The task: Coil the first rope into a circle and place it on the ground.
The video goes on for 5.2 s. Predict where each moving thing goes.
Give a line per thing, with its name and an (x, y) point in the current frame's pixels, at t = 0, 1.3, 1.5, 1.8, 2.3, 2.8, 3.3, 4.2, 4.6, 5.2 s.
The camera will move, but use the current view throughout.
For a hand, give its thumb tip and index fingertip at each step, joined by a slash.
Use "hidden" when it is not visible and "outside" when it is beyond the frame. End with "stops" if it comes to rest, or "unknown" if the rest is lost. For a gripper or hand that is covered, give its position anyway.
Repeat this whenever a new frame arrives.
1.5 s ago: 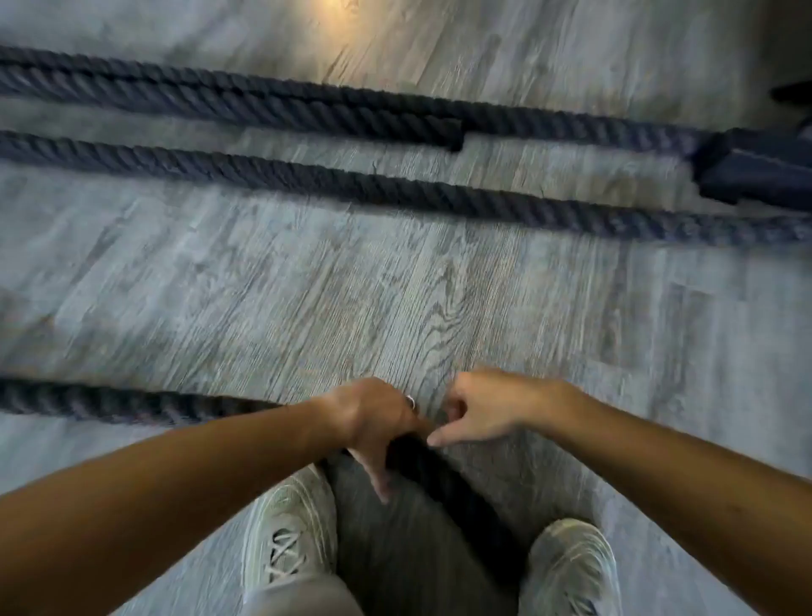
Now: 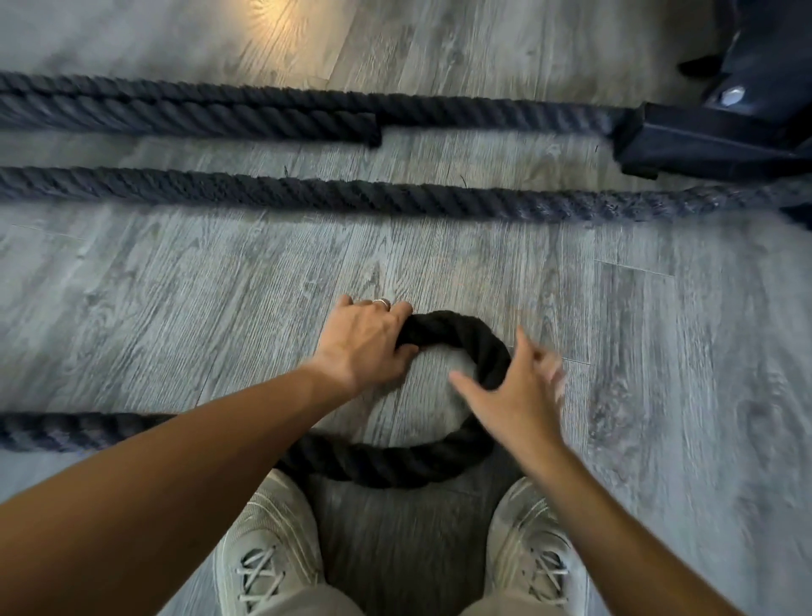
thick black battle rope: (412, 464) (395, 434) (396, 435) (380, 439) (352, 415) (406, 375) (417, 408) (409, 416) (417, 414) (429, 437)
left hand: (416, 340)/(397, 312) (405, 318)/(378, 281) (400, 313)/(418, 281) (388, 305)/(397, 279) (306, 274)/(294, 256) (361, 340)/(334, 341) (404, 383)/(351, 412) (354, 324)/(342, 279) (373, 305)/(363, 258) (378, 356)/(333, 328)
right hand: (448, 385)/(510, 341) (393, 394)/(440, 300) (386, 400)/(433, 307) (407, 394)/(453, 353) (386, 362)/(412, 312) (448, 341)/(454, 288) (428, 363)/(510, 346) (441, 368)/(500, 309) (447, 333)/(471, 250) (464, 338)/(457, 258)

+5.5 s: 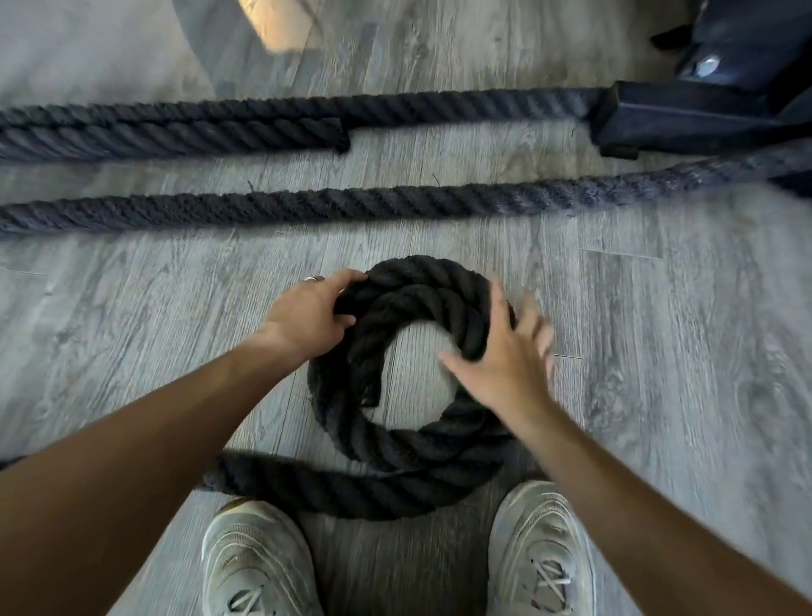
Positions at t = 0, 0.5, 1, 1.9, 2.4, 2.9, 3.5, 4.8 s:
thick black battle rope: (412, 447) (408, 451) (400, 443) (405, 406) (400, 413) (408, 421) (405, 409) (405, 427)
left hand: (349, 317)/(360, 273) (340, 399)/(307, 346) (324, 309)/(320, 275) (314, 359)/(291, 335) (301, 306)/(281, 274) (332, 414)/(288, 412) (292, 360)/(271, 345) (292, 307)/(277, 279)
right hand: (440, 354)/(497, 276) (448, 347)/(434, 263) (443, 385)/(507, 331) (465, 351)/(508, 296) (455, 377)/(525, 341) (467, 301)/(478, 249) (481, 310)/(507, 265) (493, 368)/(550, 338)

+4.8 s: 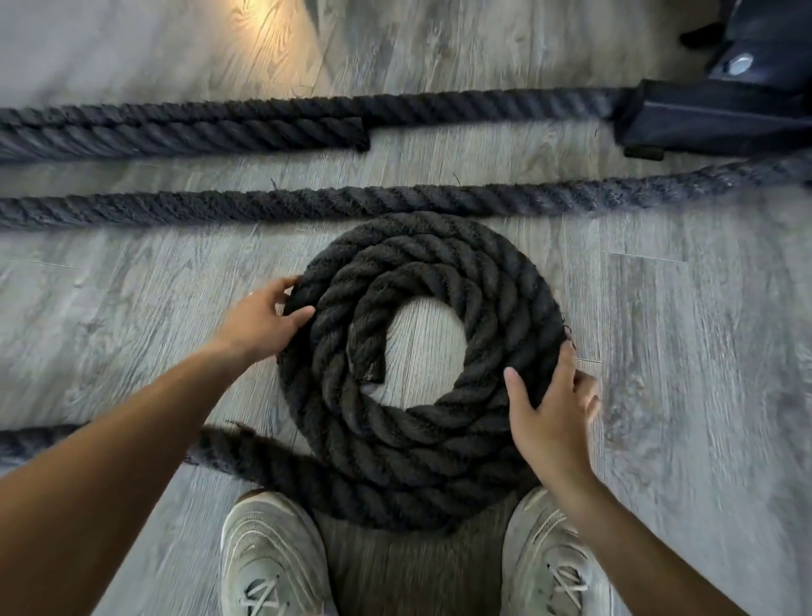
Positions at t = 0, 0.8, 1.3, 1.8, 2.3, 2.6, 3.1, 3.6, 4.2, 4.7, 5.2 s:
thick black battle rope: (421, 425) (426, 420) (422, 414) (423, 407) (430, 392) (429, 390) (427, 392) (430, 387) (427, 377) (433, 386) (431, 390)
left hand: (311, 304)/(297, 276) (312, 303)/(291, 258) (311, 383)/(264, 359) (302, 318)/(289, 309) (305, 305)/(285, 288) (302, 318)/(288, 282) (302, 326)/(266, 287) (323, 405)/(277, 341) (290, 325)/(270, 292) (291, 312)/(251, 274) (319, 411)/(266, 344)
right hand: (511, 370)/(570, 341) (521, 370)/(578, 339) (514, 265)/(536, 243) (558, 341)/(580, 316) (559, 361)/(579, 346) (562, 343)/(577, 323) (562, 340)/(579, 330) (552, 253)/(559, 242) (570, 326)/(590, 305) (569, 368)/(600, 348) (563, 264)/(576, 252)

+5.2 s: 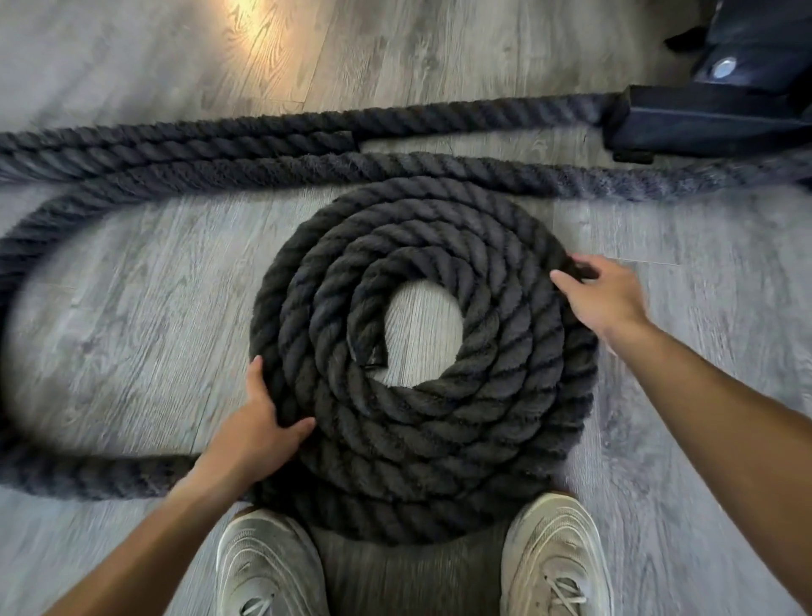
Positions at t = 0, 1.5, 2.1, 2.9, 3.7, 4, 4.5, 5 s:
thick black battle rope: (425, 401) (415, 391) (416, 386) (422, 361) (473, 355) (538, 348) (541, 343) (627, 384)
left hand: (313, 426)/(260, 360) (308, 407)/(249, 346) (266, 336)/(234, 297) (277, 325)/(249, 279) (310, 340)/(286, 333) (393, 375)/(357, 409) (381, 301)/(359, 290) (463, 292)/(451, 287)
right hand: (554, 271)/(567, 259) (562, 287)/(584, 267) (565, 365)/(588, 344) (580, 357)/(612, 325) (653, 358)/(691, 346) (728, 287)/(761, 295) (721, 411)/(774, 399) outside

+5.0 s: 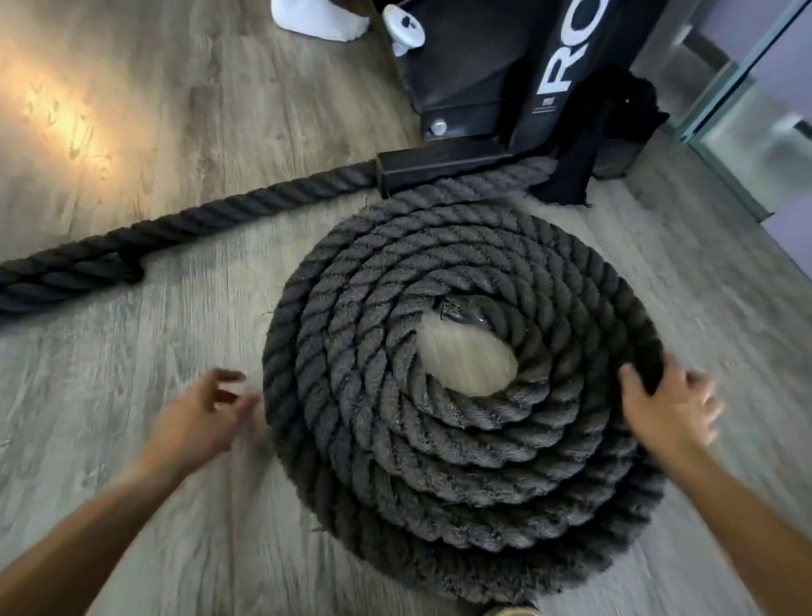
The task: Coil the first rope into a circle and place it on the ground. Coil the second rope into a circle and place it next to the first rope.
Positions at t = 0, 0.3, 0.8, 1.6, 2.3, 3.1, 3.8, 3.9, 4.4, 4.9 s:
thick black battle rope: (463, 411) (467, 406) (574, 388) (661, 357) (684, 341) (575, 329) stops
thick black battle rope: (82, 260) (82, 260) (82, 260) (82, 260) (82, 260) (82, 260) outside outside (218, 530) (271, 531)
left hand: (263, 393)/(256, 389) (289, 387)/(277, 369) (391, 349)/(373, 308) (568, 454)/(573, 383) (488, 428)/(519, 386) outside (41, 334)/(12, 319) (64, 371)/(39, 361) (301, 404)/(282, 421) (258, 433)/(252, 389)
right hand: (624, 369)/(664, 363) (601, 448)/(643, 428) (632, 412)/(674, 392) (658, 421)/(690, 397) (686, 403)/(698, 385) (157, 254)/(165, 241) (117, 320)/(111, 273) (131, 337)/(127, 311) (352, 396)/(357, 408) (294, 470)/(332, 389)

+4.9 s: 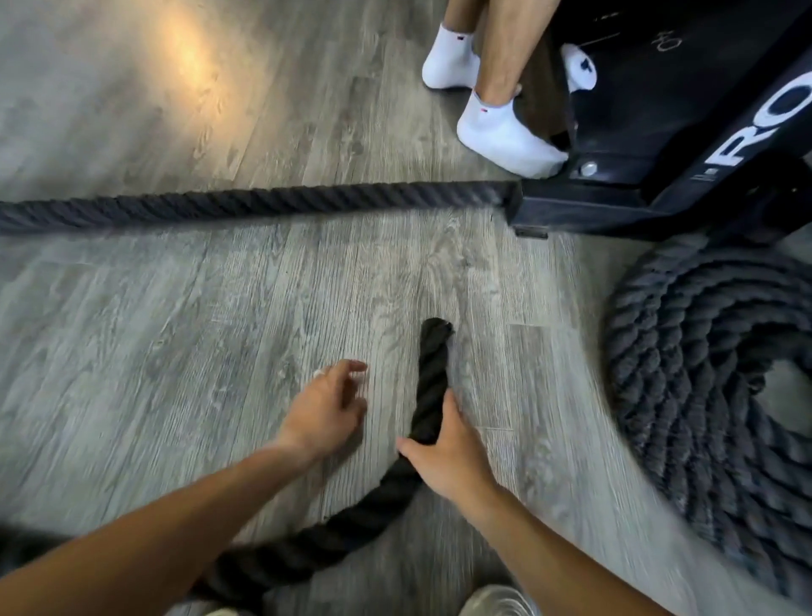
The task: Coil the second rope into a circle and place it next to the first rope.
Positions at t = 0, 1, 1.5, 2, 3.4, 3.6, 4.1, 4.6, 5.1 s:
thick black battle rope: (396, 489) (408, 500) (405, 467) (410, 444) (389, 465) (391, 461) (392, 461) (398, 500) (394, 512)
left hand: (367, 400)/(369, 359) (382, 413)/(358, 426) (397, 392)/(365, 393) (405, 361)/(384, 338) (361, 390)/(324, 371) (383, 365)/(384, 323) (347, 381)/(331, 360) (341, 383)/(327, 360) (329, 460)/(295, 436)
right hand: (396, 443)/(436, 381) (436, 402)/(458, 368) (392, 481)/(417, 442) (418, 462)/(427, 432) (407, 410)/(444, 341) (410, 407)/(452, 344) (440, 417)/(470, 377) (433, 422)/(469, 382) (429, 427)/(439, 349)

